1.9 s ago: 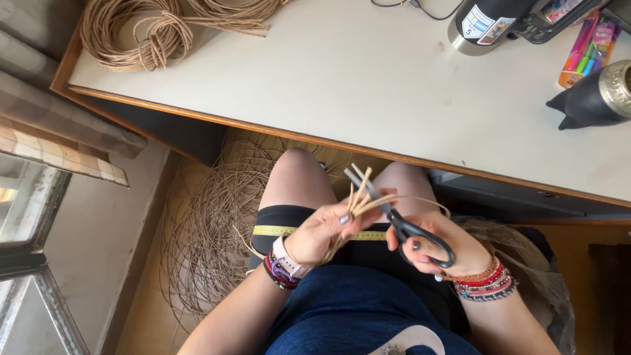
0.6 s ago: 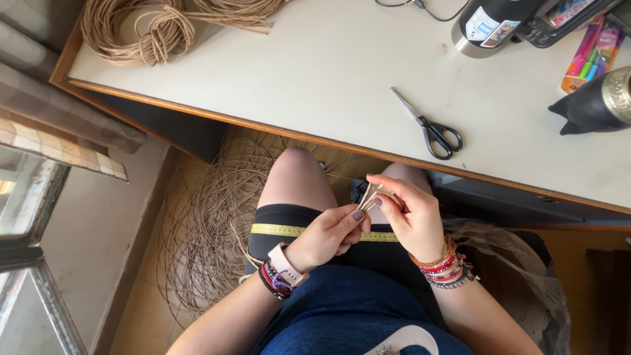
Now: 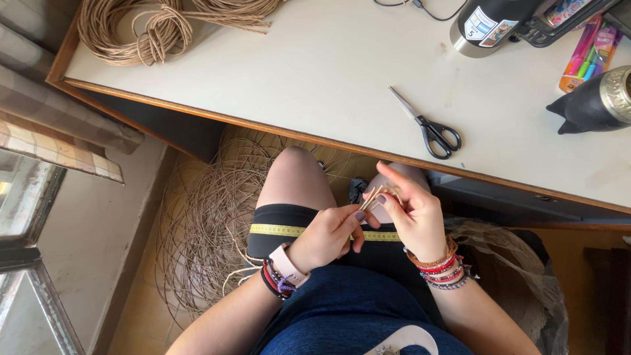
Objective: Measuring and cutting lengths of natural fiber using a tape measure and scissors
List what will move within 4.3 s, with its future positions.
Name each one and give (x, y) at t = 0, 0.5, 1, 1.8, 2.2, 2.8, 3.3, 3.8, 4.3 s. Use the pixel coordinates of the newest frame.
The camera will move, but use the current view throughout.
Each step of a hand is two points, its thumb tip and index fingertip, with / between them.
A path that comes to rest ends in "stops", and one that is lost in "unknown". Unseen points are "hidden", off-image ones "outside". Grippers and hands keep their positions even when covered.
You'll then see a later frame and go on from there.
bundle of tan fiber strands: (368, 201) (354, 181) (361, 175) (339, 184) (374, 230) (378, 239) (292, 246) (347, 229) (354, 212)
left hand: (361, 213)/(369, 232) (352, 192)/(362, 212) (366, 178)/(386, 186) (267, 175)/(270, 198) (347, 226)/(347, 221) (366, 234)/(362, 236) (403, 264)/(392, 224) (345, 240)/(338, 203) (344, 220)/(328, 206)
right hand: (381, 195)/(381, 162) (396, 196)/(386, 167) (371, 207)/(381, 196) (424, 227)/(441, 239) (409, 232)/(423, 240) (412, 245)/(422, 248) (391, 250)/(400, 253) (431, 243)/(443, 246) (481, 242)/(503, 253)

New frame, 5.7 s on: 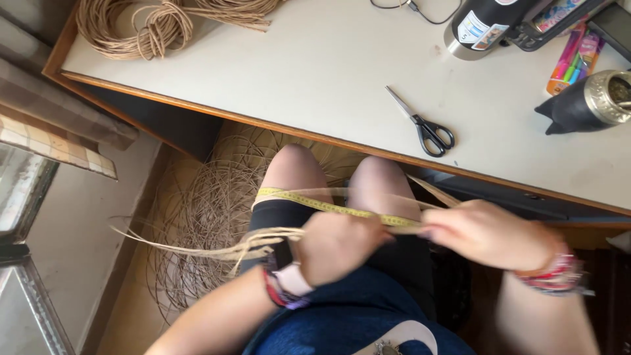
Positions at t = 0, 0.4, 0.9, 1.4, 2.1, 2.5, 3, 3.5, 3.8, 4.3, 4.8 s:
black-handled scissors: (421, 124) (421, 124) (421, 124) (421, 124) (421, 124) (421, 124) (421, 124) (421, 124) (415, 142) (418, 233) (399, 215)
bundle of tan fiber strands: (394, 229) (366, 205) (375, 206) (379, 222) (353, 206) (366, 213) (376, 220) (367, 194) (348, 186) (341, 189) (367, 216)
left hand: (393, 236)/(365, 233) (290, 207)/(275, 213) (302, 187)/(303, 213) (340, 223)/(331, 246) (296, 210)/(283, 210) (333, 219)/(326, 220) (362, 223)/(353, 223) (364, 204)/(358, 204) (341, 196)/(340, 201) (327, 202)/(327, 210) (360, 229)/(359, 249)
right hand: (430, 234)/(437, 237) (507, 230)/(527, 244) (497, 228)/(506, 236) (447, 237)/(457, 241) (459, 223)/(472, 230) (438, 223)/(416, 209) (417, 222)/(393, 209) (437, 146)/(434, 131) (428, 166)/(426, 142) (418, 227)/(403, 241) (404, 239)/(385, 243)

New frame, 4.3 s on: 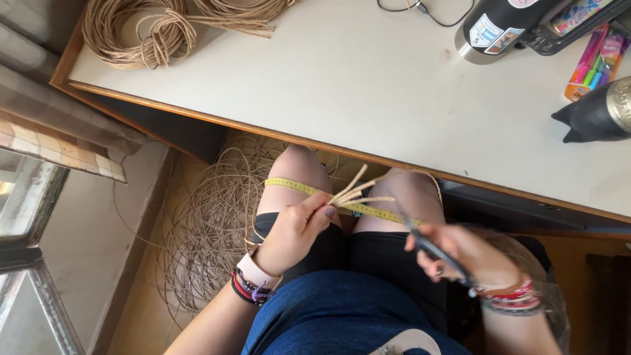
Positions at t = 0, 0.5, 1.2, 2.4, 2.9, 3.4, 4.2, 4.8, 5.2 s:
black-handled scissors: (426, 245) (403, 230) (439, 113) (445, 121) stops
yellow tape measure: (355, 207) (355, 207) (355, 207) (260, 234) (374, 281) (354, 281) (326, 259) (313, 243) (276, 255)
bundle of tan fiber strands: (345, 196) (372, 228) (372, 204) hidden hidden hidden hidden hidden hidden
long tan fiber strand: hidden hidden hidden (356, 204) (459, 237) (383, 222) (346, 227) (320, 226) (271, 259)
left hand: (331, 210)/(331, 218) (364, 243)/(364, 262) (362, 218)/(360, 237) (360, 247)/(360, 248) (307, 255)/(319, 265) (338, 260)/(343, 249) (334, 230)/(336, 221) (206, 186)/(214, 184) (373, 264)/(365, 264)
right hand: (427, 234)/(410, 249) (411, 251)/(391, 253) (444, 152)/(433, 136) (378, 223)/(364, 223) (475, 258)/(471, 247) (410, 246)/(403, 241) (372, 246)/(370, 245) (431, 266)/(420, 276) (382, 265)/(387, 281)

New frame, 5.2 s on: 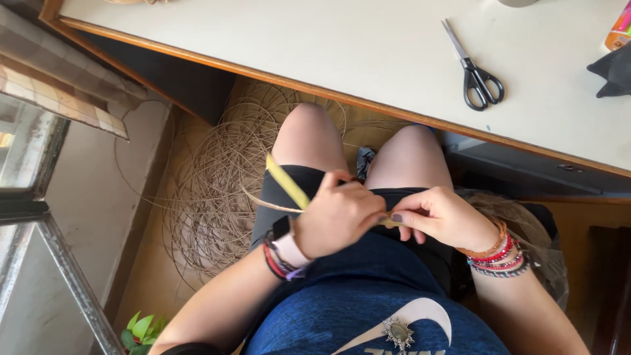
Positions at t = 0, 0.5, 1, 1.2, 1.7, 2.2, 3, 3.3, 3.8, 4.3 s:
yellow tape measure: (294, 189) (381, 209) (321, 208) (411, 212) (420, 207) (412, 207) (470, 218) (468, 219) (381, 186) (392, 210)
long tan fiber strand: (281, 208) (374, 207) (409, 227) (405, 213) (394, 208) (386, 207) (444, 223) (444, 223) (331, 205) (410, 168)
left hand: (386, 214)/(377, 214) (266, 182)/(270, 195) (405, 227)/(402, 224) (379, 208)/(377, 213) (314, 194)/(316, 198) (287, 187)/(290, 196) (421, 220)/(408, 233) (420, 221)/(408, 233) (464, 213)/(461, 218) (399, 139)/(413, 147)
right hand: (394, 217)/(398, 234) (491, 237)/(477, 240) (422, 228)/(410, 234) (453, 218)/(436, 214) (483, 230)/(475, 233) (485, 231)/(478, 235) (479, 232)/(468, 229) (478, 233)/(471, 232) (475, 216)/(468, 213) (411, 174)/(399, 184)

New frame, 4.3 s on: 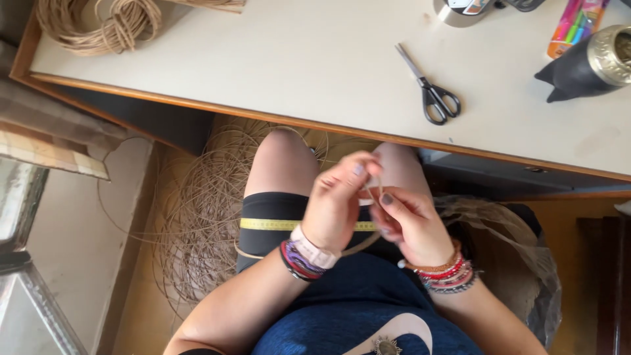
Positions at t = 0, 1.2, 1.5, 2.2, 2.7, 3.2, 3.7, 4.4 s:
long tan fiber strand: (378, 189) (387, 222) (368, 186) (372, 194) (386, 185) (365, 165) (335, 189) (361, 182)
left hand: (362, 164)/(376, 169) (388, 255)/(382, 204) (265, 190)/(289, 180) (282, 190)/(282, 191) (369, 194)/(370, 199) (360, 160)/(376, 185) (195, 126)/(214, 122) (266, 175)/(263, 182)
right hand: (380, 194)/(370, 205) (405, 228)/(401, 229) (469, 206)/(455, 212) (463, 212)/(450, 217) (417, 186)/(407, 210) (383, 190)/(373, 211) (468, 210)/(479, 233) (477, 206)/(483, 222)

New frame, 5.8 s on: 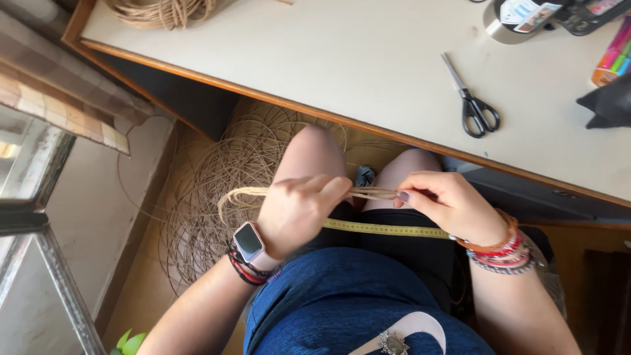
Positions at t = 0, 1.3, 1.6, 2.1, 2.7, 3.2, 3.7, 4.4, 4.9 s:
yellow tape measure: (370, 228) (386, 225) (401, 229) (403, 229) (390, 209) (374, 211) (367, 187) (385, 230) (372, 219)
long tan fiber strand: hidden (366, 161) (355, 173) (347, 168) (337, 157) (315, 187) (337, 171) (267, 231) (370, 213)
left hand: (345, 194)/(343, 192) (372, 218)/(378, 222) (384, 225)/(381, 238) (385, 225)/(396, 219) (374, 210)/(381, 205) (383, 200)/(390, 214) (275, 147)/(287, 153) (382, 222)/(378, 221) (262, 186)/(269, 193)
right hand: (400, 194)/(397, 205) (478, 217)/(460, 220) (451, 217)/(435, 226) (431, 210)/(421, 215) (408, 197)/(396, 201) (379, 202)/(368, 187) (458, 224)/(446, 225) (396, 227)/(387, 231) (481, 239)/(468, 238)

